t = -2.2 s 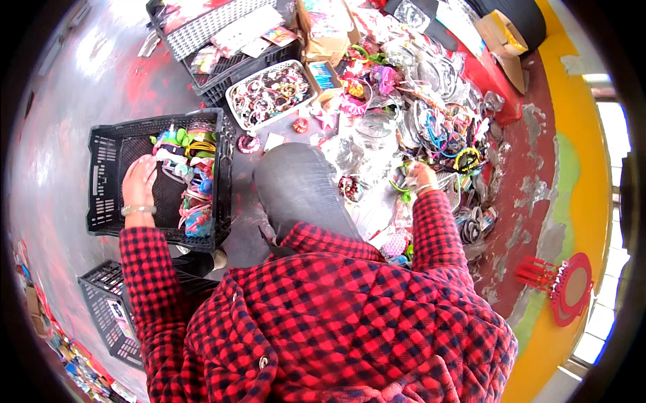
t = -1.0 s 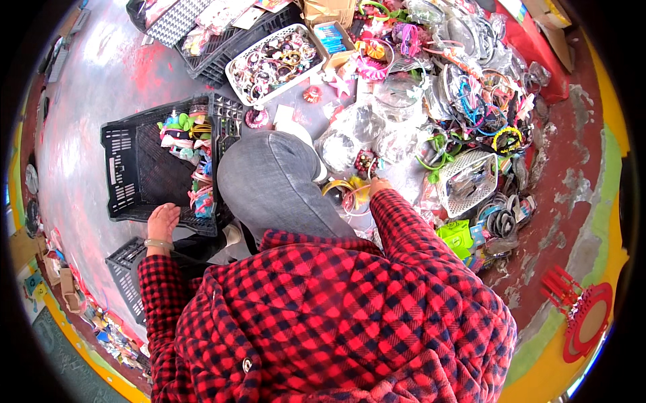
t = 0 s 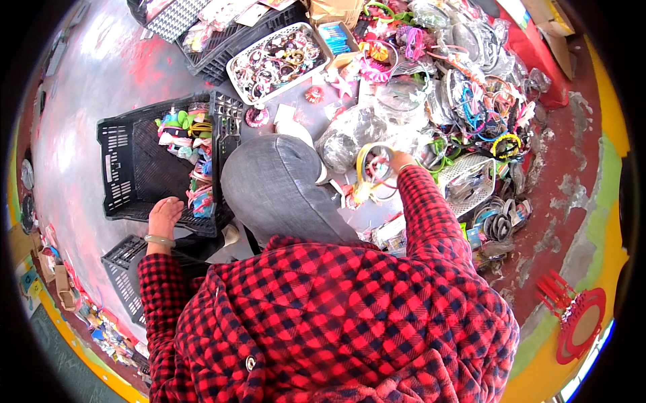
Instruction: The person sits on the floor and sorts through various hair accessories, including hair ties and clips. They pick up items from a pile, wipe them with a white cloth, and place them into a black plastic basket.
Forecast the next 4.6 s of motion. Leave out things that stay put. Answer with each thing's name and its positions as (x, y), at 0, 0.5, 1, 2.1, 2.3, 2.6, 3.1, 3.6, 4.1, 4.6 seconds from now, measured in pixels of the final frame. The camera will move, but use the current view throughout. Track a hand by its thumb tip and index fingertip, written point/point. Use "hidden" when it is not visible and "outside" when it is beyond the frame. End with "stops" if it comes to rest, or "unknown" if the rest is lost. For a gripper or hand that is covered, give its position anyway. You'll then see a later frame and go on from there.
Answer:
wide yellow headband: (367, 165) (350, 69) (136, 164) (132, 162) (145, 160) (148, 155) (155, 144) (131, 148) (132, 161) (123, 152)
blue polka-dot headband: (376, 167) (359, 78) (135, 178) (122, 168) (135, 165) (140, 165) (144, 154) (132, 158) (133, 141) (119, 143)
white wiping cloth: hidden hidden hidden hidden (170, 123) (166, 190) (153, 176) (153, 171) (163, 151) (150, 161)
left hand: (169, 199)/(175, 198) (167, 190)/(173, 186) (103, 198)/(126, 174) (106, 184)/(107, 185) (114, 175)/(117, 177) (118, 171)/(122, 169) (132, 168)/(135, 150) (123, 170)/(123, 159) (122, 177)/(116, 160) (131, 172)/(120, 154)
right hand: (387, 159)/(393, 157) (371, 83)/(368, 79) (133, 135)/(107, 133) (229, 66)/(241, 62) (151, 102)/(154, 99) (129, 179)/(138, 167) (128, 155)/(129, 161) (131, 148)/(135, 159) (133, 127)/(134, 133) (124, 141)/(126, 143)

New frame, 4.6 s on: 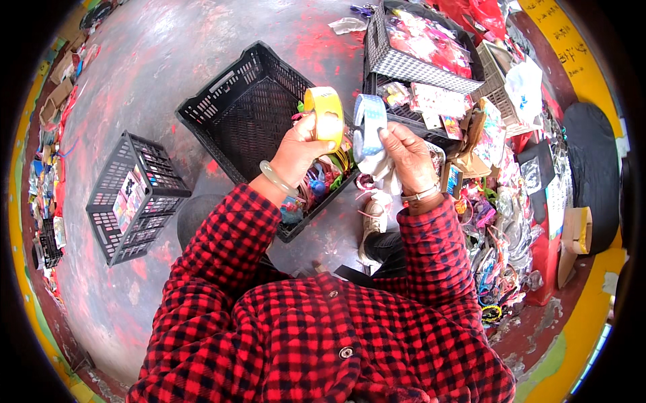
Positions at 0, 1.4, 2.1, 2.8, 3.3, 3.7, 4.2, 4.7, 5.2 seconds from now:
wide yellow headband: (325, 115) (316, 109) (344, 140) (354, 150) (349, 140) (363, 166) (289, 135) (279, 130) (287, 130)
blue polka-dot headband: (369, 123) (337, 117) (353, 179) (380, 169) (355, 172) (378, 194) (298, 129) (287, 114) hidden
white wiping cloth: (382, 169) (389, 125) (395, 131) (401, 137) (360, 164) (390, 155) (373, 125) (298, 144) (298, 131)
left hand: (335, 144)/(338, 119) (335, 152)/(339, 138) (347, 194)/(354, 181) (346, 209)/(357, 195) (343, 189)/(352, 176) (342, 211)/(351, 204) (280, 114)/(292, 110) (275, 110)/(294, 107) (298, 126)/(315, 121)
right hand: (382, 132)/(373, 131) (405, 124)/(402, 105) (370, 142)/(373, 114) (416, 109)/(397, 115) (378, 125)/(361, 128) (386, 120)/(369, 121) (384, 123)/(385, 105) (312, 168)/(301, 138) (311, 156)/(305, 127)

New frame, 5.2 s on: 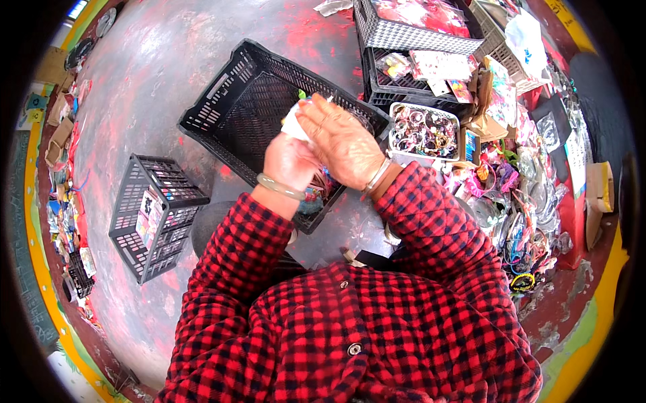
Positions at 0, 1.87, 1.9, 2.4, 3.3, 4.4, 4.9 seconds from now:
wide yellow headband: (286, 122) (296, 132) (295, 131) (291, 133) (277, 122) (285, 117) (333, 130)
blue polka-dot headband: hidden (299, 116) (298, 115) (296, 116) hidden (303, 105) (361, 139)
white wiping cloth: (297, 121) (329, 142) (329, 142) (325, 146) (294, 117) (320, 156) (337, 107)
left hand: (296, 115)/(313, 107) (276, 100)/(300, 96) (275, 99)/(298, 96) (274, 98)/(295, 93) (289, 109)/(305, 100) (309, 113)/(309, 105) (359, 164)/(362, 146)
right hand: (315, 144)/(302, 116) (323, 135)/(330, 126) (323, 135)/(330, 127) (321, 138)/(332, 135) (314, 141)/(310, 112) (339, 146)/(328, 142) (360, 110)/(354, 101)

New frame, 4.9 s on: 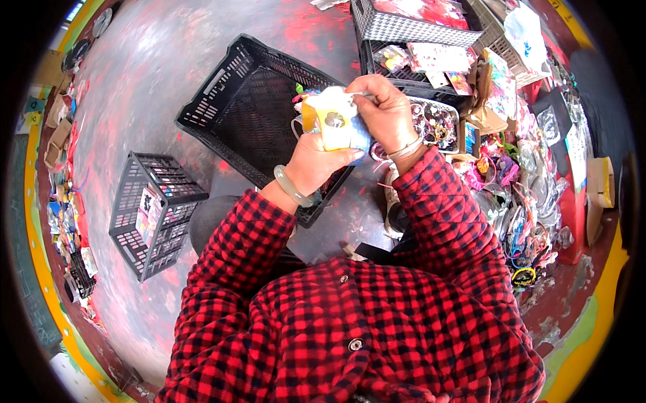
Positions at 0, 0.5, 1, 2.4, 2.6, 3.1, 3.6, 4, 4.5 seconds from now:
wide yellow headband: (329, 123) (342, 130) (321, 121) (288, 129) (286, 126) (297, 121) (294, 125) (290, 116) (273, 108)
blue polka-dot headband: (357, 132) (368, 135) hidden (292, 107) (290, 103) (310, 102) (336, 83) (338, 83) (335, 89)
white wiping cloth: (333, 100) (342, 95) (322, 92) (307, 133) (345, 118) (333, 124) hidden hidden hidden
left hand: (356, 157)/(358, 139) (359, 168)/(359, 160) (350, 155)/(348, 146) (265, 94)/(276, 89) (256, 92)/(265, 87) (299, 105)/(302, 98) (301, 97)/(305, 97) (313, 104)/(313, 96) (306, 101)/(306, 96)
right hand: (356, 102)/(349, 93) (361, 96)/(355, 89) (342, 118)/(338, 114) (328, 143)/(310, 135) (353, 120)/(348, 110) (329, 129)/(321, 111) (349, 128)/(335, 118) (344, 125)/(340, 116) (338, 135)/(334, 129)

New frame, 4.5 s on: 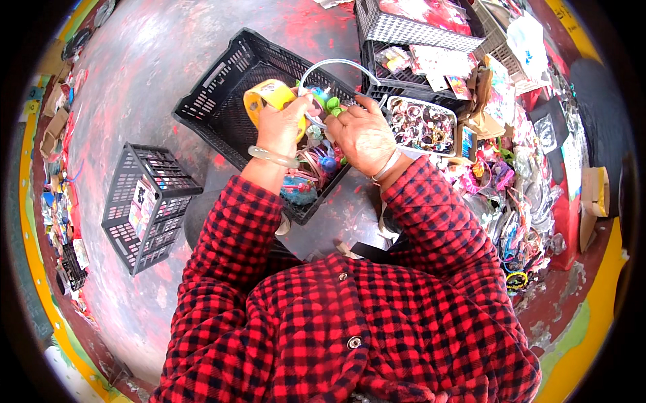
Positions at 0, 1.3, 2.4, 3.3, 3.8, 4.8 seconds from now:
wide yellow headband: (275, 103) (286, 95) (297, 124) (279, 111) (259, 126) (277, 137)
blue polka-dot headband: (337, 87) (345, 130) (313, 100) (305, 93) (276, 111) (297, 135)
white wiping cloth: hidden hidden (327, 113) (344, 127) (355, 112) (343, 141)
left hand: (308, 97)/(308, 92) (325, 134)/(326, 109) (308, 106)/(307, 102) (266, 93)/(277, 86) (266, 100)/(260, 103) (293, 135)/(293, 139)
right hand: (339, 132)/(335, 126) (372, 115)/(358, 92) (332, 119)/(330, 98) (352, 127)/(345, 115) (366, 115)/(364, 109) (359, 145)/(349, 129)

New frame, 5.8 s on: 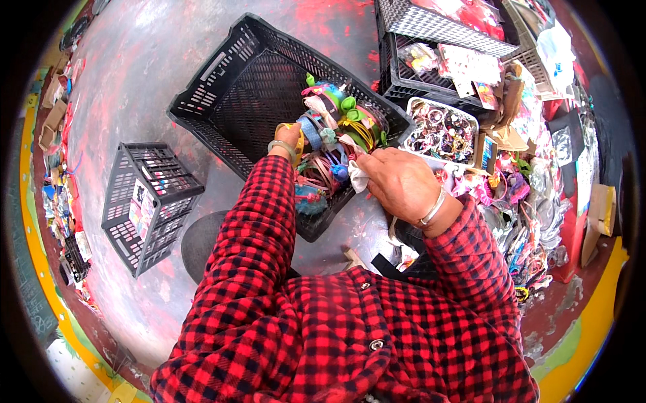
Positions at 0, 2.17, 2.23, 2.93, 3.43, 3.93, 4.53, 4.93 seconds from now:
wide yellow headband: (291, 138) (303, 131) (303, 131) (309, 138) (309, 138) (309, 138) (309, 138) hidden
thin pale pink headband: hidden hidden hidden hidden hidden (430, 186) (525, 220) (506, 220)
left hand: (300, 125)/(300, 129) (313, 138)/(314, 131) (312, 137)/(313, 132) (260, 72)/(266, 72) (337, 132)/(341, 134) (337, 135)/(340, 137) (401, 154)/(401, 156) (481, 241)/(492, 240)
right hand: (374, 179)/(373, 172) (372, 178)/(373, 174) (373, 178)/(373, 173) (449, 148)/(455, 151) (404, 198)/(405, 184) (419, 182)/(418, 182) (506, 243)/(512, 232) (487, 259)/(492, 250)

